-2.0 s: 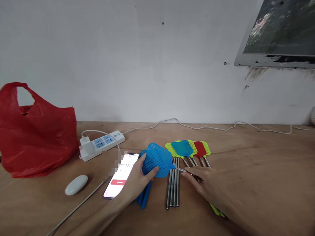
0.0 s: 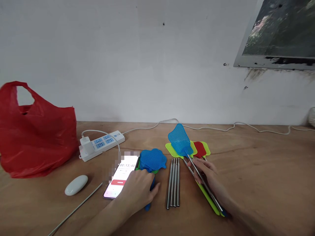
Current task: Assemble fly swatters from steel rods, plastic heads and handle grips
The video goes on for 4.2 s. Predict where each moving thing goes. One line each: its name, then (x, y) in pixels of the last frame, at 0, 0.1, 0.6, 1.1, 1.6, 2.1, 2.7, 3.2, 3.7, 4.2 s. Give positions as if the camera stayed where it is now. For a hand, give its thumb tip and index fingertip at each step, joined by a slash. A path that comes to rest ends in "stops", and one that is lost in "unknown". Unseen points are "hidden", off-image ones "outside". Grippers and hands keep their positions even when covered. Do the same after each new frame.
blue fly swatter head: (180, 140) (180, 140) (184, 140) (216, 140) (220, 141) (216, 140) (206, 144) (183, 143) (183, 148) (183, 149)
steel rod: (205, 184) (205, 184) (199, 186) (189, 166) (189, 164) (188, 165) (186, 168) (194, 173) (192, 172) (188, 165)
blue handle grip: (150, 195) (150, 197) (155, 186) (162, 181) (163, 183) (164, 184) (171, 186) (207, 209) (205, 207) (204, 211)
left hand: (156, 182)/(149, 187) (156, 182)/(149, 187) (157, 183)/(151, 188) (165, 181)/(162, 183) (165, 184)/(162, 185) (169, 183)/(163, 185) (169, 183)/(166, 188) (163, 181)/(160, 191) (163, 181)/(159, 190) (155, 177)/(150, 188)
right hand: (192, 157)/(188, 167) (192, 157)/(188, 166) (191, 159)/(189, 165) (199, 156)/(197, 158) (199, 155)/(198, 157) (194, 159)/(192, 162) (189, 162)/(187, 165) (186, 165)/(186, 166) (191, 164)/(189, 160) (183, 178)/(179, 181)

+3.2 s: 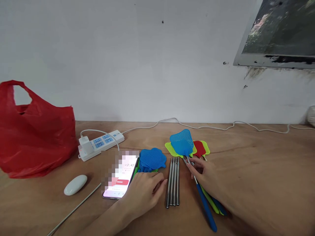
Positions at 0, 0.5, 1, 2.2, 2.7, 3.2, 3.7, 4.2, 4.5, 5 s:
steel rod: (193, 172) (192, 171) (187, 164) stops
blue fly swatter head: (153, 159) (153, 159) (153, 159) (155, 163) (155, 164) (154, 164) (151, 165) stops
steel rod: (178, 182) (178, 182) (179, 183) (191, 183) (188, 165) (185, 172) stops
left hand: (163, 180)/(160, 191) (162, 180)/(159, 190) (155, 176)/(150, 187) (155, 173)/(159, 172) (154, 173)/(160, 173) (154, 172)/(164, 167) (156, 173)/(163, 169) (156, 173)/(163, 170) (155, 173)/(162, 170) (157, 174)/(164, 171)
right hand: (186, 164)/(185, 165) (191, 164)/(189, 159) (183, 178)/(178, 180) (187, 179)/(185, 175) (189, 172)/(181, 161) (188, 175)/(181, 172) (184, 172)/(179, 171) stops

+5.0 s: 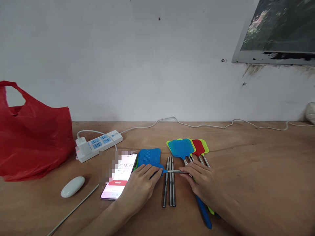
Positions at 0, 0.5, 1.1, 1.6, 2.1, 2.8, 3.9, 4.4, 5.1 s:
blue fly swatter head: (150, 168) (150, 168) (150, 168) (176, 129) (178, 138) (174, 137) (217, 142) (215, 146) (205, 140)
steel rod: (183, 172) (184, 173) (184, 174) (197, 164) (196, 176) (196, 177) (186, 166) (186, 166) (190, 166)
blue handle grip: hidden hidden hidden hidden hidden (145, 192) (163, 183) (163, 183) (175, 192)
left hand: (155, 174)/(163, 171) (155, 175)/(164, 172) (157, 176)/(165, 172) (159, 173)/(165, 162) (157, 175)/(158, 180) (149, 174)/(142, 184) (162, 185)/(163, 183) (163, 184)/(163, 184) (167, 186)/(163, 190)
right hand: (183, 172)/(180, 172) (182, 174)/(179, 174) (182, 175)/(179, 176) (192, 158)/(187, 155) (188, 162)/(184, 162) (187, 163)/(186, 157) (194, 154)/(190, 159) (192, 155)/(186, 160) (189, 157)/(185, 167)

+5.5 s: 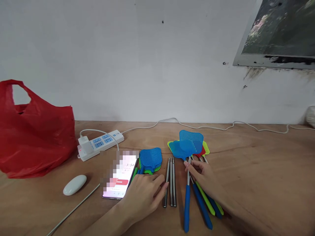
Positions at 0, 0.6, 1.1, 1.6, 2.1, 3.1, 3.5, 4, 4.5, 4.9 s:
blue fly swatter head: (191, 142) (175, 150) (172, 149) (175, 147) (172, 149) stops
steel rod: (188, 171) (178, 172) (176, 170) (182, 167) stops
blue handle grip: (187, 208) (183, 208) (182, 208) (193, 200) (201, 204) stops
blue fly swatter head: (151, 158) (151, 158) (151, 158) (151, 158) (151, 158) (152, 157) (151, 157) (153, 158) (155, 162) (155, 166)
steel rod: (174, 183) (174, 183) (174, 183) (174, 182) (175, 183) (187, 189) (188, 183) stops
left hand: (165, 182)/(161, 191) (164, 184)/(160, 192) (159, 181)/(158, 187) (162, 186)/(159, 193) (160, 187)/(164, 189) (152, 174)/(153, 170) (154, 175)/(153, 179) (159, 178)/(160, 180) (160, 177)/(162, 169) (155, 182)/(161, 170)
right hand: (184, 162)/(187, 174) (184, 170)/(181, 166) (180, 186)/(179, 187) (185, 179)/(184, 181) (187, 181)/(175, 176) (186, 187)/(182, 183) (185, 180)/(184, 176) (185, 178)/(184, 172) (184, 174)/(186, 168) (183, 173)/(185, 167)

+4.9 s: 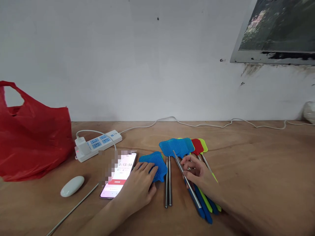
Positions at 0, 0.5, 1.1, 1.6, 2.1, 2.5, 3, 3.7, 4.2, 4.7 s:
blue fly swatter head: (153, 165) (154, 165) (154, 165) (154, 164) (153, 164) (151, 164) (151, 164) (151, 164) (160, 141) (187, 130)
steel rod: (187, 179) (194, 160) (193, 161) (195, 161) (197, 161) (195, 161) (194, 163) (194, 166) (203, 166) (196, 177)
left hand: (153, 181)/(159, 169) (153, 178)/(162, 171) (151, 177)/(163, 168) (154, 176)/(163, 168) (152, 174)/(162, 170) (149, 172)/(160, 168) (149, 173)/(161, 169) (150, 175)/(161, 171) (154, 166)/(155, 152) (146, 171)/(142, 177)
right hand: (181, 171)/(183, 166) (191, 159)/(183, 158) (193, 156)/(187, 162) (196, 156)/(189, 162) (195, 158)/(188, 163) (193, 159)/(183, 162) (191, 162)/(181, 165) (188, 165)/(179, 165) (191, 163)/(183, 157) (197, 164)/(187, 164)

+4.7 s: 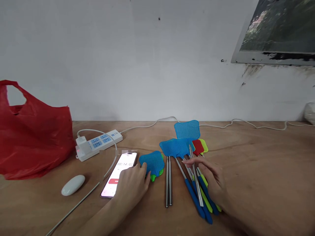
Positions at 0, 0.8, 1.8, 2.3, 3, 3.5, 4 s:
blue fly swatter head: (188, 130) (168, 132) (209, 139) (218, 143) (218, 146) (211, 153) (205, 149)
steel rod: (196, 177) (191, 172) (183, 167) (184, 165) (183, 164) (178, 168) (176, 166)
blue handle grip: hidden hidden (159, 186) (159, 182) (157, 178) (155, 179) (154, 179)
left hand: (146, 171)/(142, 176) (142, 179)/(146, 173) (163, 185)/(167, 183) (166, 181)/(166, 182) (166, 177)/(167, 177) (167, 176)/(166, 181) (167, 176)/(167, 183)
right hand: (198, 164)/(187, 164) (187, 169)/(181, 170) (188, 156)/(187, 160) (191, 155)/(188, 159) (189, 156)/(186, 160) (186, 160)/(178, 164) (188, 160)/(181, 164)

